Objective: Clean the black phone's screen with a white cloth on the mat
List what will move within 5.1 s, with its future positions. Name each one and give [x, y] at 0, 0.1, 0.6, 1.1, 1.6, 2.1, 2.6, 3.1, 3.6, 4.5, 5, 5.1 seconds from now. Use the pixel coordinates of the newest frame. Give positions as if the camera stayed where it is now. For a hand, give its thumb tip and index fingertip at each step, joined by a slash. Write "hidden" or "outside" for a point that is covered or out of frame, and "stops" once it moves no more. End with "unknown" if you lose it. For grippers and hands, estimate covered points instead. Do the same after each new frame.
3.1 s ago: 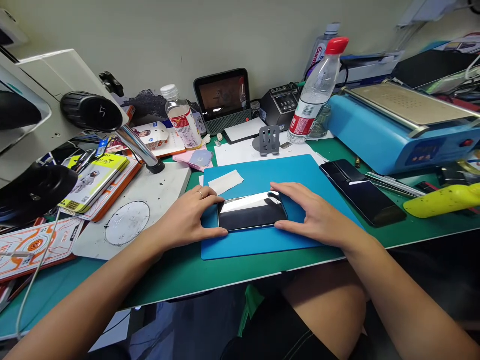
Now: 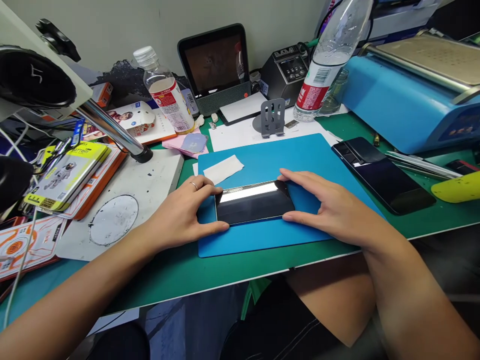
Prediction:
left hand: [229, 224]/[224, 193] [229, 224]/[223, 192] [226, 226]/[222, 192] [225, 222]/[223, 192] [226, 221]/[224, 194] [226, 221]/[225, 193] [226, 221]/[224, 194] [227, 221]/[224, 194] [229, 229]/[224, 189] [201, 178]/[207, 168] [215, 182]/[216, 175] [215, 183]/[215, 178]
right hand: [285, 211]/[279, 170] [285, 210]/[279, 171] [283, 209]/[277, 171] [283, 208]/[276, 173] [285, 210]/[278, 173] [285, 210]/[277, 174] [285, 211]/[275, 175] [284, 211]/[275, 175] [284, 212]/[276, 174] [287, 208]/[277, 173] [295, 209]/[276, 173] [296, 209]/[276, 173]

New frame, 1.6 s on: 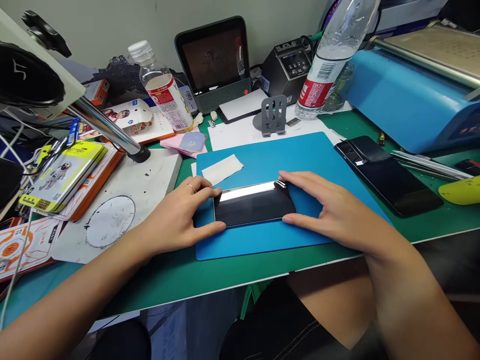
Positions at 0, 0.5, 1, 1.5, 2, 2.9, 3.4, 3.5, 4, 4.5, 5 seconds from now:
white cloth: [223, 169] [223, 169] [223, 169] [223, 169] [223, 169] [223, 169] [224, 167] [224, 168] [224, 161] [226, 176] [219, 206]
clear glass screen protector: [253, 204] [253, 203] [251, 204] [250, 205] [249, 203] [243, 206] stops
left hand: [223, 224]/[222, 195] [223, 223]/[222, 194] [223, 223]/[222, 195] [224, 224]/[222, 195] [226, 231]/[222, 190] [197, 179]/[204, 168] [212, 182]/[213, 176] [213, 184]/[212, 179] [210, 152]/[207, 162] [206, 150]/[202, 160] [199, 151]/[199, 162]
right hand: [284, 212]/[277, 173] [284, 213]/[276, 174] [284, 214]/[274, 175] [283, 213]/[274, 176] [283, 214]/[275, 175] [287, 210]/[276, 174] [294, 212]/[276, 174] [296, 213]/[275, 173] [289, 197]/[282, 162] [221, 176]/[225, 176] [219, 237]/[219, 221]

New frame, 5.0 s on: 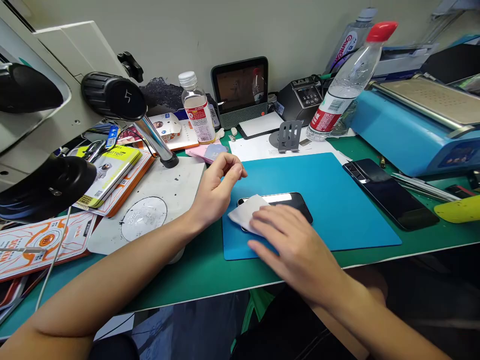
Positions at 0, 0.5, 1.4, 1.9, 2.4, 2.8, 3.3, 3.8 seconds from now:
white cloth: [247, 212] [256, 208] [286, 203] [277, 200] [285, 209] [270, 202] [278, 218] [275, 212]
left hand: [242, 164]/[241, 173] [247, 172]/[248, 178] [242, 194]/[250, 194] [244, 193]/[252, 194] [245, 197]/[253, 197] stops
right hand: [253, 239]/[249, 225] [208, 251]/[235, 201] [270, 239]/[286, 197] [231, 236]/[262, 192] [268, 248]/[285, 202] [225, 238]/[254, 194] [254, 261]/[275, 210] [254, 250]/[274, 203]

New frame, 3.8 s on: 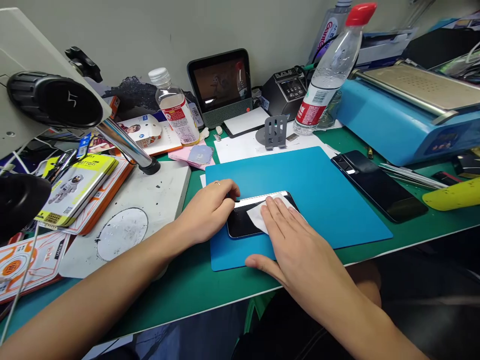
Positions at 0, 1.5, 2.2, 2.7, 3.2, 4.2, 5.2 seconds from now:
white cloth: [263, 213] [250, 205] [265, 213] [259, 205] [292, 226] [265, 206] [269, 220]
left hand: [228, 199]/[236, 201] [230, 198]/[237, 201] [231, 197]/[238, 201] [232, 193]/[239, 200] [243, 208]/[241, 204] [250, 233]/[244, 205] [231, 189]/[235, 196]
right hand: [242, 256]/[261, 204] [240, 239]/[251, 197] [253, 245]/[259, 207] [251, 230]/[256, 202] [283, 263]/[281, 224] [255, 230]/[262, 200] [242, 286]/[252, 217]

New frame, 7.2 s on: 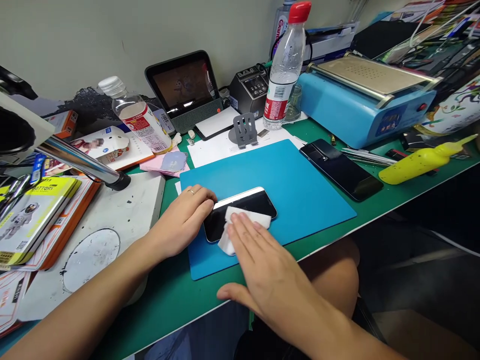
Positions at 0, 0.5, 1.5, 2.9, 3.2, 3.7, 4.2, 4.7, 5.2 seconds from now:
white cloth: [241, 226] [266, 219] [263, 218] [254, 196] [251, 191] [232, 211] [262, 203] [230, 208] [230, 203]
left hand: [212, 198]/[217, 208] [214, 201]/[216, 209] [214, 199]/[218, 208] [191, 201]/[191, 206] [214, 244]/[232, 232] [215, 225]/[213, 202] [218, 237]/[208, 206] [218, 234]/[216, 195] [221, 239]/[221, 188]
right hand: [214, 291]/[227, 225] [239, 264]/[261, 211] [234, 272]/[259, 209] [229, 239]/[243, 189] [221, 241]/[235, 192] [214, 269]/[219, 208] [248, 240]/[251, 194] [203, 282]/[210, 217] [182, 268]/[208, 202]

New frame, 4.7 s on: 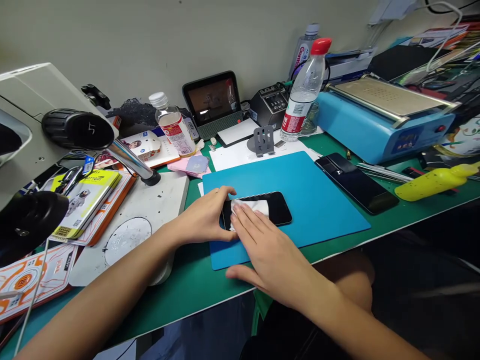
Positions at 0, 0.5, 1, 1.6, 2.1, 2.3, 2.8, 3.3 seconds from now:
white cloth: [251, 210] [250, 205] [273, 207] [255, 215] [243, 212] [259, 220] [245, 203] [272, 212]
left hand: [237, 232]/[237, 198] [240, 237]/[241, 192] [242, 246]/[241, 192] [242, 236]/[249, 199] [239, 234]/[243, 193] [243, 242]/[243, 198] [245, 246]/[242, 187] [244, 246]/[240, 189]
right hand: [225, 273]/[232, 216] [207, 257]/[229, 203] [249, 247]/[262, 203] [238, 248]/[235, 224] [213, 274]/[220, 218] [246, 256]/[245, 214] [212, 256]/[232, 198] [256, 267]/[261, 207]

